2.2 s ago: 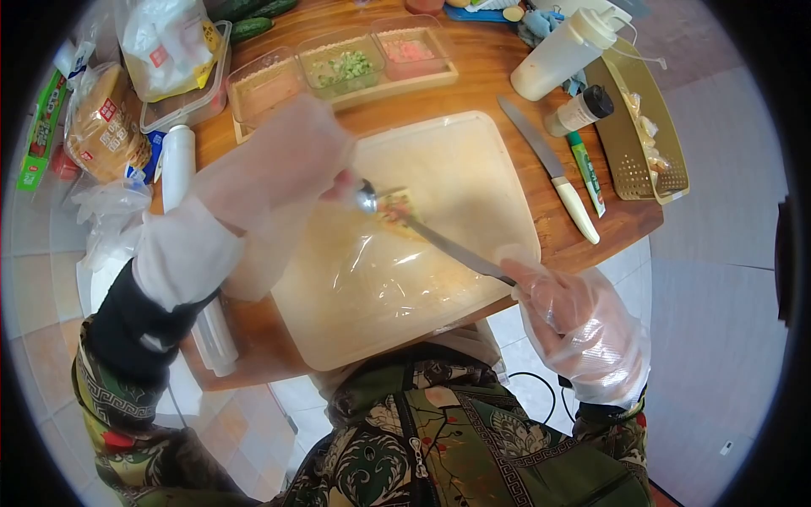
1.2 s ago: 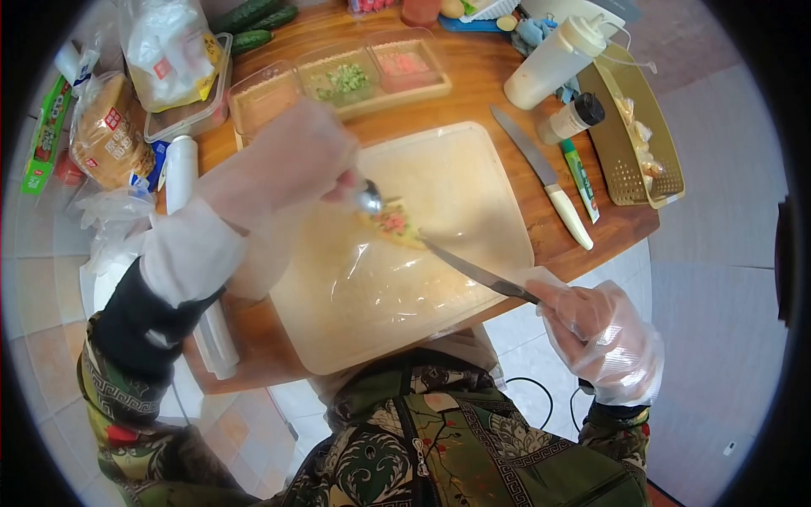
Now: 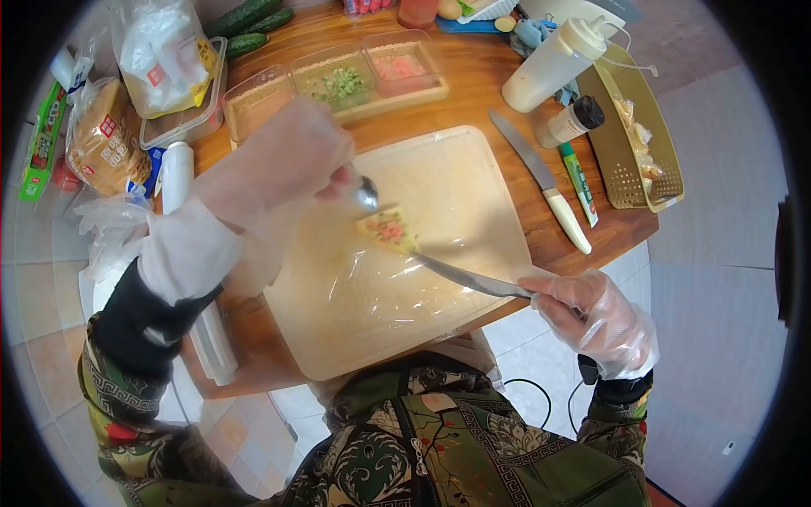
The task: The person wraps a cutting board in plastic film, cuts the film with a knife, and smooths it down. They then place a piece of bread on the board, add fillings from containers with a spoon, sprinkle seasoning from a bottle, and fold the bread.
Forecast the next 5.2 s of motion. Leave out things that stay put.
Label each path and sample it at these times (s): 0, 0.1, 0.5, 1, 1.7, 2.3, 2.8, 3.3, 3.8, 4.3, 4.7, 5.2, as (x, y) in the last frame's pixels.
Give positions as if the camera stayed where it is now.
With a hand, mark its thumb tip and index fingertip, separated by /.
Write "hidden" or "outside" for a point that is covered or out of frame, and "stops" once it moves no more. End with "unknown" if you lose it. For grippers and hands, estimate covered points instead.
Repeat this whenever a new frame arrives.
small metal spoon: (362, 189) (363, 188) (365, 159) (392, 52) (399, 60) (404, 46) (393, 69) (383, 185) (394, 206) (397, 206) (395, 204) (389, 194)
all-metal table knife: (494, 286) (495, 287) (512, 271) (524, 155) (499, 104) (504, 112) (514, 143) (509, 236) (496, 266) (492, 269) stops
left hand: (340, 172)/(333, 180) (345, 157)/(334, 168) (344, 115)/(335, 132) (380, 28)/(366, 39) (396, 38)/(385, 48) (394, 31)/(385, 46) (366, 37)/(354, 58) (364, 143)/(347, 166) (392, 173)/(370, 186) (395, 173)/(376, 185) (391, 170)/(372, 180) (386, 161)/(365, 173)
right hand: (540, 300)/(527, 284) (543, 301)/(530, 285) (562, 288)/(547, 270) (573, 191)/(555, 162) (542, 132)/(528, 110) (545, 138)/(531, 126) (564, 180)/(548, 154) (561, 261)/(541, 240) (546, 283)/(531, 263) (541, 283)/(524, 265) stops

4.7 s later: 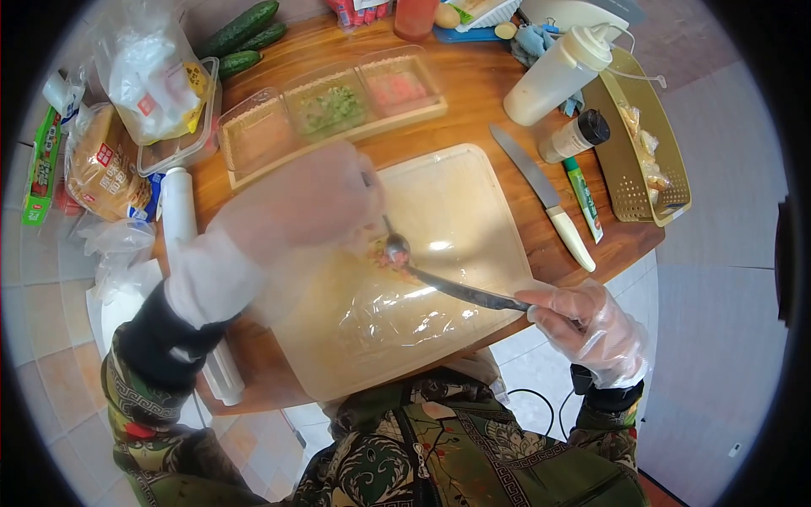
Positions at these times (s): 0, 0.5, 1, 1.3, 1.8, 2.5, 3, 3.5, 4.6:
small metal spoon: (392, 236) (385, 226) (373, 225) (367, 225) (366, 222) (361, 221) (361, 221) (365, 216) (346, 221)
all-metal table knife: (489, 299) (489, 298) (473, 286) (470, 288) (467, 284) (459, 286) (460, 283) (476, 285) (457, 278)
left hand: (387, 202)/(368, 211) (381, 193)/(361, 204) (364, 191)/(346, 201) (360, 191)/(341, 202) (353, 190)/(340, 202) (350, 189)/(336, 199) (352, 189)/(335, 198) (349, 186)/(337, 197) (332, 188)/(315, 201)
right hand: (538, 313)/(520, 297) (538, 312)/(522, 295) (527, 302)/(507, 284) (523, 302)/(503, 287) (519, 300)/(500, 283) (513, 303)/(495, 284) (513, 299)/(491, 282) (528, 303)/(512, 283) (512, 295)/(491, 277)

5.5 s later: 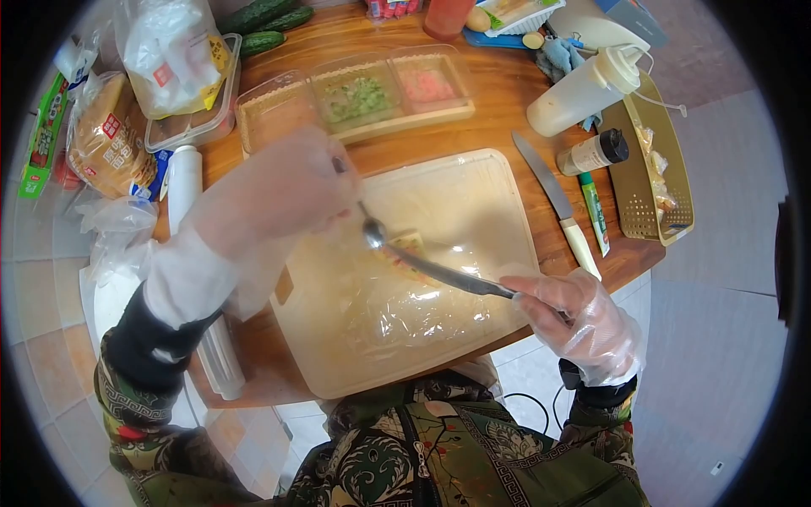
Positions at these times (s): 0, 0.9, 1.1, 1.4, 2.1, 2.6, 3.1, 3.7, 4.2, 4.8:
small metal spoon: (367, 221) (366, 219) (362, 217) (375, 223) (392, 223) (389, 217) (396, 222) (395, 218) stops
all-metal table knife: (473, 284) (468, 287) (476, 289) (473, 290) (488, 294) (503, 300) (497, 292) stops
left hand: (359, 185)/(338, 198) (356, 182)/(334, 194) (351, 182)/(328, 194) (363, 188)/(338, 201) (385, 187)/(359, 196) (380, 179)/(355, 191) (387, 185)/(363, 195) (384, 181)/(359, 192) (384, 179)/(358, 192) (379, 176)/(352, 181)
right hand: (526, 304)/(509, 283) (520, 304)/(507, 284) (527, 308)/(512, 287) (524, 309)/(509, 289) (535, 314)/(521, 295) (550, 316)/(538, 300) stops

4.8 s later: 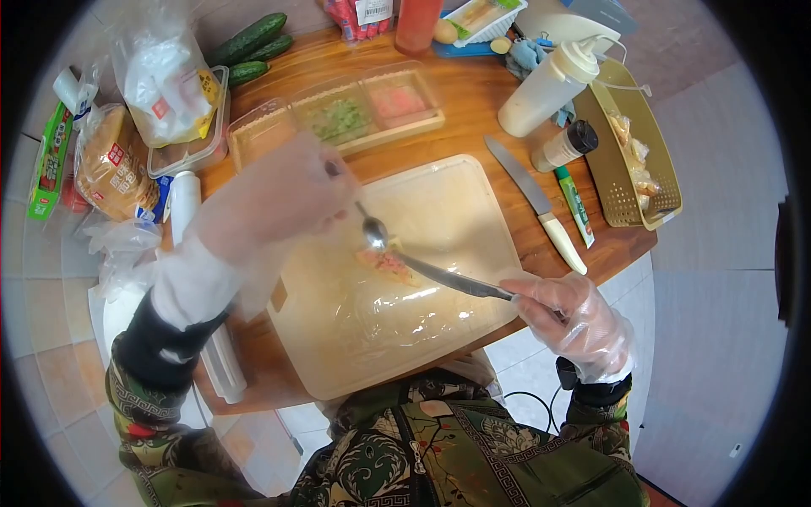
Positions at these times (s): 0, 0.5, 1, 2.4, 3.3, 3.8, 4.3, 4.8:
small metal spoon: (367, 221) (378, 142) (358, 71) (313, 126) (303, 132) (363, 244) (362, 250) (351, 244)
all-metal table knife: (475, 286) (474, 286) (483, 273) (473, 272) (473, 269) (478, 282) (480, 287) (486, 291)
left hand: (351, 188)/(330, 195) (348, 115)/(339, 141) (343, 57)/(345, 70) (291, 118)/(291, 111) (273, 141)/(277, 128) (314, 247)/(312, 239) (326, 248)/(321, 246) (313, 241)/(310, 240)
right hand: (522, 304)/(507, 289) (523, 303)/(507, 288) (527, 297)/(511, 275) (521, 309)/(501, 285) (522, 307)/(502, 284) (529, 319)/(505, 298) (529, 324)/(505, 304) (531, 312)/(520, 297)

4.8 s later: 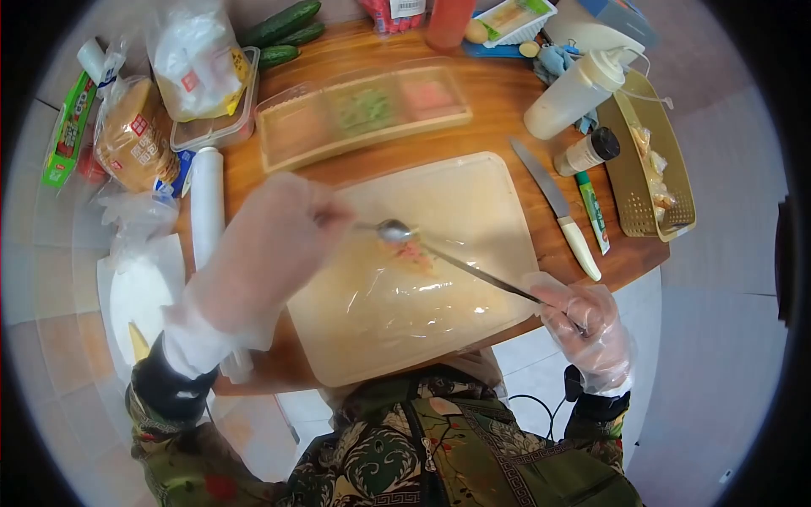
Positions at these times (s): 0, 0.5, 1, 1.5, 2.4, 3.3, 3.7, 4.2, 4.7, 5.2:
small metal spoon: (376, 228) (391, 238) (380, 238) (375, 225) (395, 222) (407, 215) (413, 212) (384, 228) (374, 231) (370, 231)
all-metal table knife: (504, 286) (498, 282) (495, 280) (498, 262) (514, 192) (507, 191) stops
left hand: (340, 221)/(335, 221) (356, 234)/(350, 234) (346, 233)/(340, 231) (330, 227)/(327, 222) (359, 211)/(350, 217) (404, 222)/(406, 207) (370, 212)/(365, 189) (338, 224)/(328, 210) (332, 227)/(321, 218) (326, 230)/(318, 218)
right hand: (547, 310)/(538, 294) (539, 306)/(532, 288) (538, 307)/(530, 287) (545, 289)/(534, 268) (530, 234)/(529, 206) (437, 246)/(434, 222) (482, 245)/(483, 239) (451, 267)/(444, 257) (451, 268)/(447, 263) (458, 268)/(459, 264)

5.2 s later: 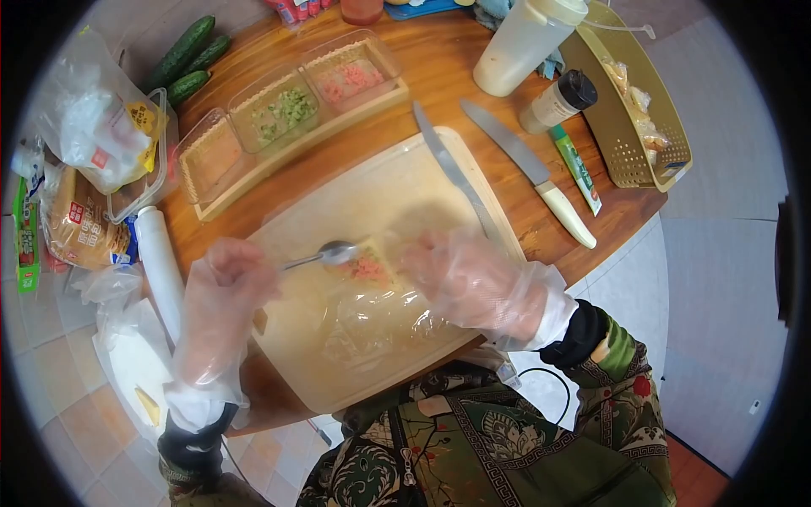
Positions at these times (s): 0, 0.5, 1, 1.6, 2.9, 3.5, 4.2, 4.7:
small metal spoon: (316, 257) (315, 258) (315, 259) (306, 261) (234, 304) (200, 204) (251, 102) (255, 97)
left hand: (268, 271)/(258, 258) (266, 272)/(256, 259) (268, 274)/(257, 260) (259, 275)/(252, 261) (222, 310)/(219, 300) (219, 226)/(214, 217) (255, 302)/(255, 283) (256, 303)/(256, 281)
right hand: (422, 276)/(423, 272) (428, 273)/(431, 271) (426, 283)/(425, 277) (424, 285)/(437, 283) unknown

